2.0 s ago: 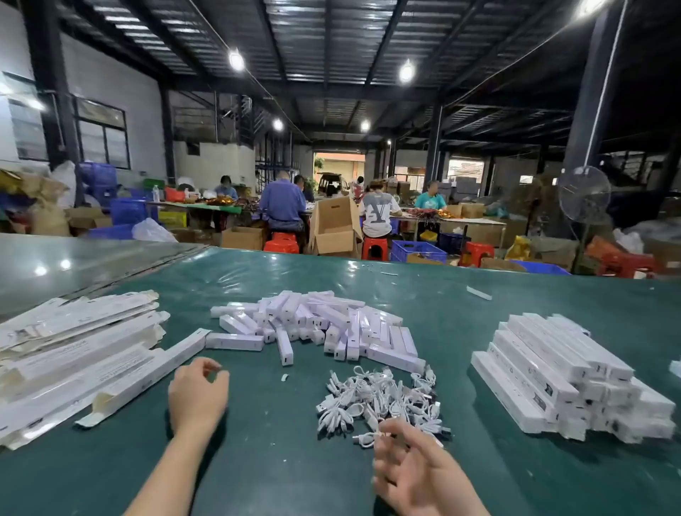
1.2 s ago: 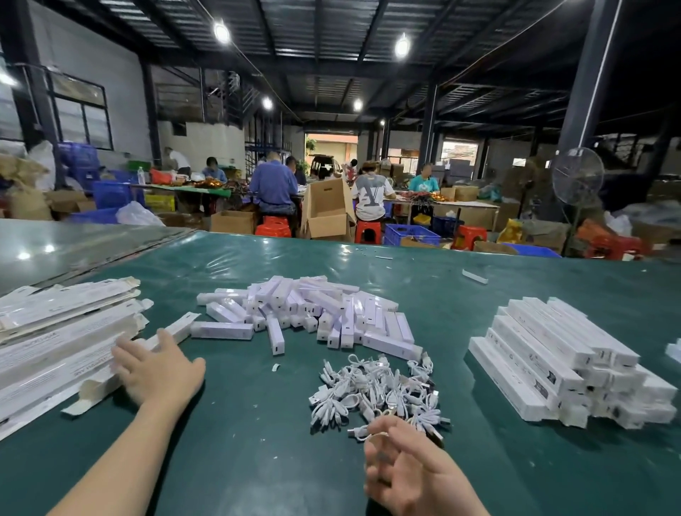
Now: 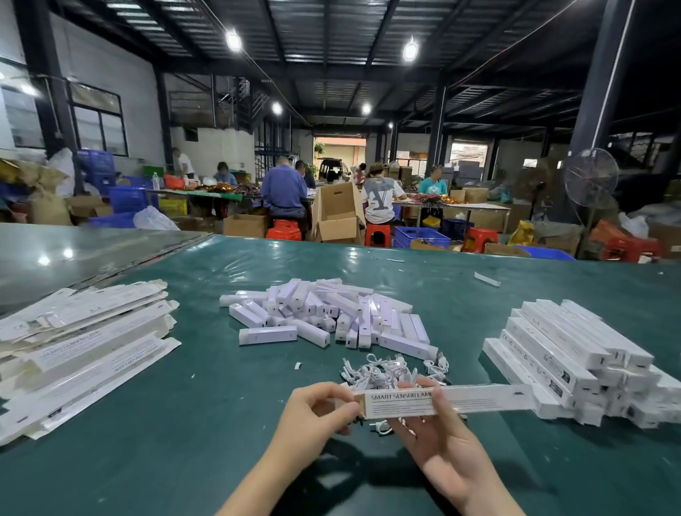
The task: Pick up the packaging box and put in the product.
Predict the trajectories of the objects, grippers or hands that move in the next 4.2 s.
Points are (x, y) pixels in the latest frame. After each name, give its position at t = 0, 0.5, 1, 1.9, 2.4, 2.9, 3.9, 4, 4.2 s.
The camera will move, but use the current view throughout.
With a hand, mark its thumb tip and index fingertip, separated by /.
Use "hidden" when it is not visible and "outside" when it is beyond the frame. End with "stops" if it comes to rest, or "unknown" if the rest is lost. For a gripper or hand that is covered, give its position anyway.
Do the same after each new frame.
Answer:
white lamp packaging box: (445, 400) (446, 403) (447, 402) (453, 394) (400, 381) (378, 424) (402, 421) (402, 418) (404, 416)
pale purple sensor lamp: (268, 335) (268, 335) (268, 335) (268, 335) (278, 332) (274, 342) (310, 397) stops
left hand: (359, 412)/(362, 413) (370, 401)/(375, 407) (369, 404)/(357, 406) (386, 438)/(386, 384) (285, 347)/(277, 317) (260, 343)/(252, 351) (286, 394)/(272, 394) (286, 389)/(273, 390) (284, 394)/(273, 398)
right hand: (428, 395)/(416, 387) (429, 390)/(416, 390) (425, 389)/(407, 383) (419, 377)/(413, 372) (396, 391)/(408, 371) (367, 424)/(381, 402) (398, 441)/(389, 412) (394, 442)/(392, 409) (394, 424)/(394, 407)

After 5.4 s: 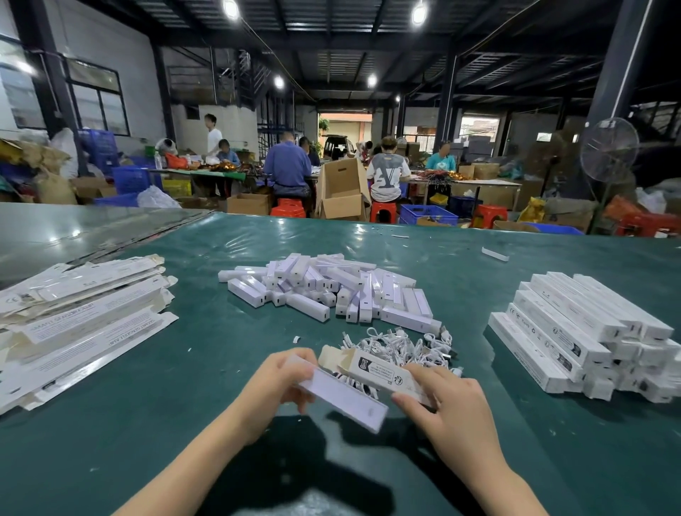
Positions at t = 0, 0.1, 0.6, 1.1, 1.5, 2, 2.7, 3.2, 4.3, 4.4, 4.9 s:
white lamp packaging box: (396, 381) (399, 381) (401, 377) (397, 381) (399, 392) (404, 377) (430, 381) (410, 388) (434, 379) (434, 381) (427, 396)
pale purple sensor lamp: (339, 395) (316, 368) (302, 349) (294, 363) (297, 368) (338, 368) (368, 386) (298, 357) hidden hidden hidden
coiled white USB cable: hidden hidden hidden hidden hidden hidden hidden hidden (346, 377) (347, 383) (322, 385)
left hand: (315, 380)/(311, 383) (294, 362)/(287, 368) (279, 343)/(280, 354) (275, 357)/(268, 365) (274, 360)/(263, 367) (314, 358)/(309, 367) (340, 379)/(336, 385) (283, 337)/(281, 354) (325, 369)/(345, 360) (337, 393)/(356, 382) (314, 394)/(319, 387)
right hand: (388, 384)/(395, 360) (388, 386)/(396, 361) (390, 384)/(398, 362) (390, 389)/(396, 367) (387, 409)/(385, 380) (398, 390)/(396, 358) (409, 366)/(419, 353) (390, 401)/(391, 380) (411, 387)/(418, 364) (408, 384)/(418, 364) (396, 383)/(405, 373)

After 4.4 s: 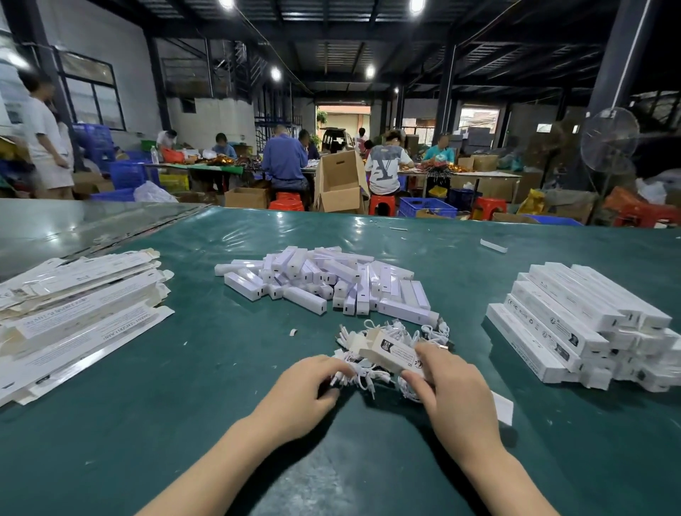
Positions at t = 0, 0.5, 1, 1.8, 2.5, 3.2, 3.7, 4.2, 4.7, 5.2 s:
white lamp packaging box: (431, 372) (423, 387) (411, 390) (410, 387) (409, 392) (406, 407) (408, 406) (407, 404) (409, 402) (410, 396)
coiled white USB cable: (344, 375) (318, 377) (308, 351) (325, 365) (326, 371) (318, 394) (320, 389) (317, 381) (323, 385) hidden
left hand: (333, 385)/(353, 374) (310, 386)/(315, 379) (309, 336)/(287, 335) (329, 359)/(334, 350) (333, 365)/(317, 359) (325, 401)/(333, 396) (328, 392)/(335, 391) (331, 384)/(315, 364) (317, 398)/(322, 383) (332, 404)/(337, 375)
right hand: (404, 376)/(414, 355) (392, 375)/(401, 364) (375, 390)/(381, 365) (380, 387)/(384, 368) (377, 395)/(384, 377) (366, 403)/(372, 383) (371, 410)/(381, 397) (369, 405)/(378, 393) (373, 399)/(380, 386) (375, 394)/(385, 382)

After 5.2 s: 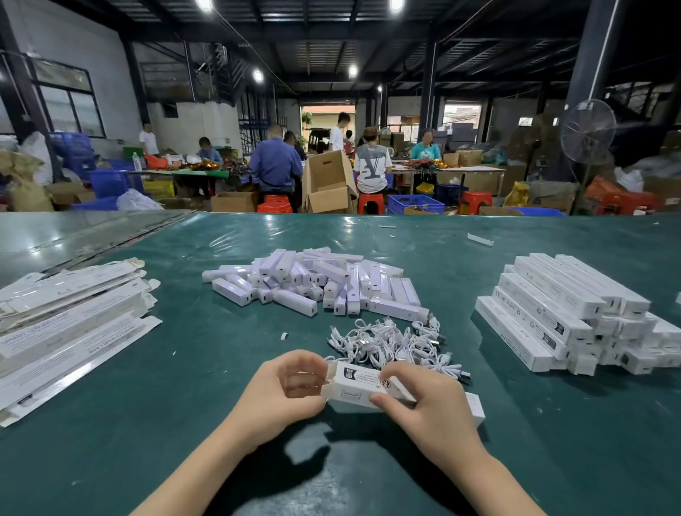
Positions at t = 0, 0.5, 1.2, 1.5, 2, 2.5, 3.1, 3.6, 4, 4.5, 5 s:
white lamp packaging box: (402, 394) (405, 392) (408, 380) (408, 381) (404, 383) (402, 384) (398, 388) (398, 386) (401, 385) (411, 386) (408, 393)
left hand: (324, 406)/(328, 376) (325, 388)/(327, 371) (337, 369)/(343, 369) (333, 371)/(339, 372) (326, 377)/(324, 355) (325, 369)/(338, 360) (326, 370)/(328, 364) (335, 379)/(335, 367) (337, 358)/(342, 358) (344, 360)/(357, 379) (328, 352)/(330, 368)
right hand: (367, 394)/(377, 381) (370, 392)/(378, 378) (376, 383)/(386, 365) (374, 386)/(382, 369) (371, 387)/(376, 370) (374, 389)/(378, 378) (370, 396)/(369, 381) (384, 415)/(353, 371) (366, 402)/(351, 361) (367, 371)/(357, 357) (368, 356)/(364, 366)

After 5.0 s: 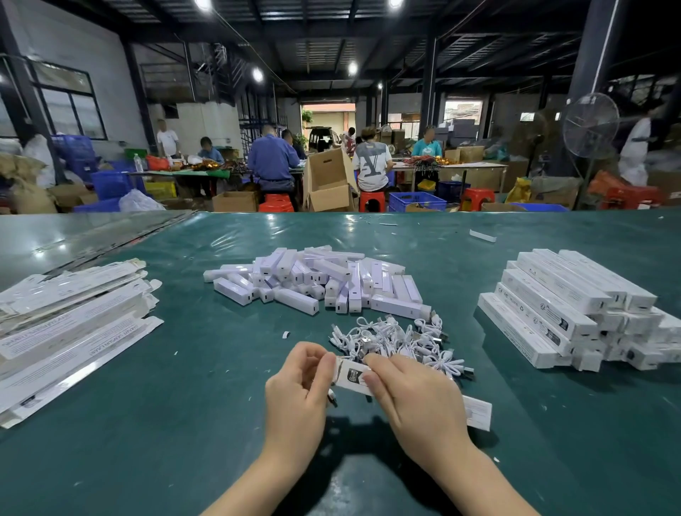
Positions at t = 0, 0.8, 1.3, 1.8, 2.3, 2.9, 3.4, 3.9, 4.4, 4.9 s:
white lamp packaging box: (411, 393) (410, 386) (408, 389) (348, 364) (428, 289) (524, 319) stops
white lamp packaging box: hidden hidden hidden hidden hidden (47, 372) (67, 368) (204, 328) (375, 347) (392, 342)
flat white packaging box: hidden hidden hidden hidden hidden (76, 371) (74, 379) (189, 353) (210, 352) (210, 352)
left hand: (331, 352)/(332, 369) (362, 373)/(354, 340) (354, 362)/(349, 343) (292, 335)/(290, 330) (264, 338)/(273, 334) (279, 349)/(287, 346) (134, 348)/(102, 342) (195, 336)/(196, 308) (350, 380)/(359, 343) (319, 354)/(324, 330)
right hand: (370, 356)/(367, 366) (380, 337)/(374, 354) (375, 343)/(371, 355) (366, 404)/(380, 373) (450, 318)/(455, 307) (384, 345)/(386, 350) (350, 370)/(339, 348) (354, 358)/(355, 345) (344, 351)/(346, 340) (400, 329)/(386, 322)

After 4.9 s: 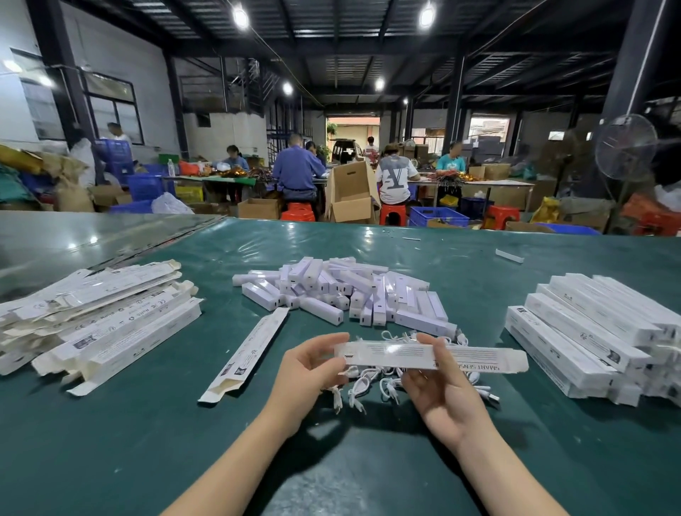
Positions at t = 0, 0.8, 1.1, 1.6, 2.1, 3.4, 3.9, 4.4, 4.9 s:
white lamp packaging box: (431, 356) (436, 357) (434, 356) (428, 351) (426, 351) (417, 348) (311, 335) (308, 334) (280, 341)
pale purple sensor lamp: (426, 323) (426, 323) (426, 323) (426, 323) (426, 323) (426, 323) (421, 320) (430, 322) (406, 332)
left hand: (345, 363)/(352, 340) (346, 368)/(349, 364) (344, 359)/(347, 348) (340, 348)/(335, 340) (340, 342)/(341, 344) (357, 346)/(338, 325) (267, 324)/(278, 328) (304, 328)/(307, 329) (269, 311)/(288, 316)
right hand: (428, 344)/(414, 337) (415, 354)/(406, 339) (419, 359)/(404, 343) (407, 352)/(391, 339) (417, 364)/(389, 334) (389, 345)/(378, 327) (435, 318)/(434, 325) (433, 324)/(434, 330) (422, 333)/(439, 324)

